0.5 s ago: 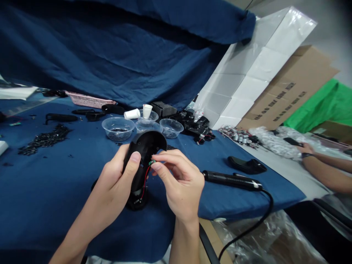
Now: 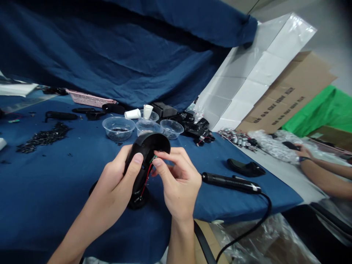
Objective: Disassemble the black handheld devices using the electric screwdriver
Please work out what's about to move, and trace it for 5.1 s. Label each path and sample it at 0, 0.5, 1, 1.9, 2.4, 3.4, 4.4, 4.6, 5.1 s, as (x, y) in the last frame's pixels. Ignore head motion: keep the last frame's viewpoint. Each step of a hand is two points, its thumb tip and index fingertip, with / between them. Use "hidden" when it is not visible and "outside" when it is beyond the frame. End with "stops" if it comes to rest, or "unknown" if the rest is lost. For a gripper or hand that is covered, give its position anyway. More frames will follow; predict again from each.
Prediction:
black curved housing shell: (146, 158) (145, 158) (146, 156) (107, 150) (104, 151) (111, 152) (128, 158) (129, 160) (131, 158)
black housing half with motor and wires: (137, 199) (137, 199) (137, 199) (118, 194) (105, 204) (111, 203) (135, 212) (137, 212) (142, 210)
left hand: (143, 150)/(142, 163) (143, 149)/(139, 166) (143, 150)/(142, 162) (127, 143)/(120, 146) (125, 143)/(120, 147) (130, 146)/(124, 148) (149, 154)/(141, 155) (152, 156)/(141, 155) (152, 156)/(141, 155)
right hand: (153, 159)/(153, 155) (153, 158)/(153, 154) (153, 158)/(153, 157) (167, 122)/(169, 122) (163, 132)/(166, 130) (163, 120)/(166, 119) (151, 158)/(152, 154) (151, 161)/(151, 157) (155, 159)/(150, 158)

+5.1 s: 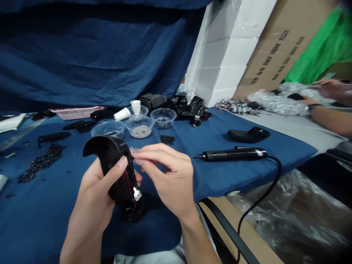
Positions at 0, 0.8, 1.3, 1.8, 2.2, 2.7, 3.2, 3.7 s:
black curved housing shell: (114, 163) (115, 162) (113, 165) (113, 169) (112, 178) (105, 189) (98, 198) (102, 190)
black housing half with motor and wires: (135, 210) (129, 213) (127, 213) (115, 221) (104, 254) outside outside outside
left hand: (133, 155)/(128, 156) (135, 157)/(129, 160) (133, 158)/(129, 160) (124, 159)/(128, 163) (124, 174)/(127, 189) (122, 186)/(120, 188) (112, 197)/(115, 207) (123, 191)/(99, 229)
right hand: (137, 157)/(127, 159) (122, 173)/(134, 155) (123, 167)/(131, 156) (122, 170)/(125, 161) (126, 176)/(107, 186) (119, 183)/(95, 180) (112, 194)/(98, 196) (119, 176)/(103, 199)

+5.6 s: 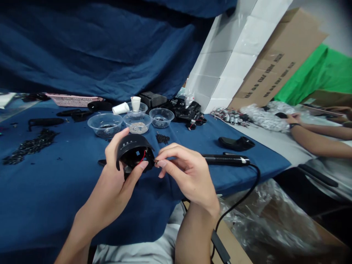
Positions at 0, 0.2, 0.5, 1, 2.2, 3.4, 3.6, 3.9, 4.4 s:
black curved housing shell: (134, 153) (133, 153) (132, 154) (129, 155) (127, 159) (125, 157) (125, 157) (125, 155) (120, 158)
black housing half with motor and wires: (104, 163) (104, 163) (104, 163) (104, 163) hidden hidden hidden (111, 193) (112, 201)
right hand: (156, 160)/(154, 165) (151, 160)/(149, 166) (140, 157)/(138, 159) (137, 156)/(130, 159) (142, 163)/(130, 169) (135, 162)/(135, 163) (132, 166)/(137, 149) (126, 174)/(131, 161) (123, 183)/(131, 161)

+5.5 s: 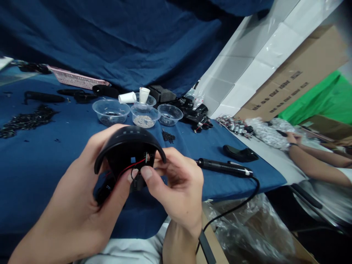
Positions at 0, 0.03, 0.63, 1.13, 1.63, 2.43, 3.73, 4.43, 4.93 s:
black curved housing shell: (130, 153) (130, 152) (115, 147) (145, 142) (157, 144) (145, 147) (141, 138) (137, 137) (138, 138)
black housing half with motor and wires: (106, 189) (106, 188) (121, 199) (123, 166) (127, 155) (116, 173) (134, 173) stops
left hand: (132, 167)/(130, 125) (132, 167)/(130, 124) (144, 157)/(124, 121) (129, 149)/(130, 132) (113, 151)/(114, 142) (123, 145)/(115, 139) (133, 147)/(128, 160) (129, 154)/(128, 177) (122, 157)/(118, 183)
right hand: (136, 172)/(141, 161) (136, 171)/(141, 160) (137, 167)/(134, 150) (153, 146)/(152, 140) (164, 145)/(163, 142) (156, 147)/(154, 144) (154, 144)/(152, 138) (149, 146)/(147, 139) (150, 146)/(148, 139)

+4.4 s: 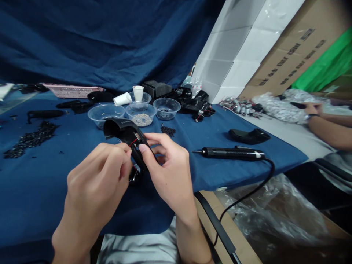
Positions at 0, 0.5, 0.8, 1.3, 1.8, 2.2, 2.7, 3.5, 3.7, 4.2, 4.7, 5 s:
black curved housing shell: (129, 138) (130, 138) (127, 137) (127, 136) (129, 138) (134, 139) (127, 143) (133, 142) (136, 144) (134, 145) (129, 145) (124, 152)
black housing half with motor and wires: (134, 175) (131, 174) (134, 174) (133, 174) (132, 169) (118, 175) (104, 193) (124, 191) (127, 194) (124, 196) (126, 192) (125, 207)
left hand: (123, 156)/(122, 179) (115, 160)/(111, 187) (120, 159)/(116, 186) (120, 158)/(116, 185) (122, 152)/(118, 179) (116, 142)/(109, 143) (119, 150)/(111, 159) (124, 154)/(119, 147) (124, 157)/(115, 153) (123, 158)/(114, 151) (122, 158)/(114, 144) (127, 163)/(118, 127)
right hand: (143, 145)/(140, 138) (143, 145)/(140, 138) (142, 146)/(140, 139) (141, 147)/(138, 139) (140, 144)/(140, 137) (142, 140)/(142, 136) (136, 146)/(134, 137) (127, 157)/(125, 145) (125, 163)/(125, 149) (122, 161)/(124, 151) (122, 158)/(122, 149) (129, 156)/(118, 156)

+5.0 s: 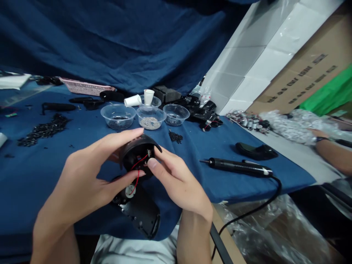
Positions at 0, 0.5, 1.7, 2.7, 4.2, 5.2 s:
black curved housing shell: (140, 153) (118, 145) (123, 148) (173, 199) outside (123, 177)
black housing half with motor and wires: (139, 209) (139, 191) (154, 163) (165, 246) hidden hidden
black corded electric screwdriver: (239, 167) (239, 167) (239, 167) (239, 167) (254, 257) (233, 178)
left hand: (140, 165)/(137, 129) (125, 153)/(116, 130) (138, 157)/(138, 134) (186, 211)/(180, 185) outside (151, 174)/(152, 172)
right hand: (145, 158)/(133, 157) (131, 181)/(151, 186) (141, 172)/(146, 159) (203, 159)/(162, 192) outside/(273, 210) (212, 164)/(221, 162)

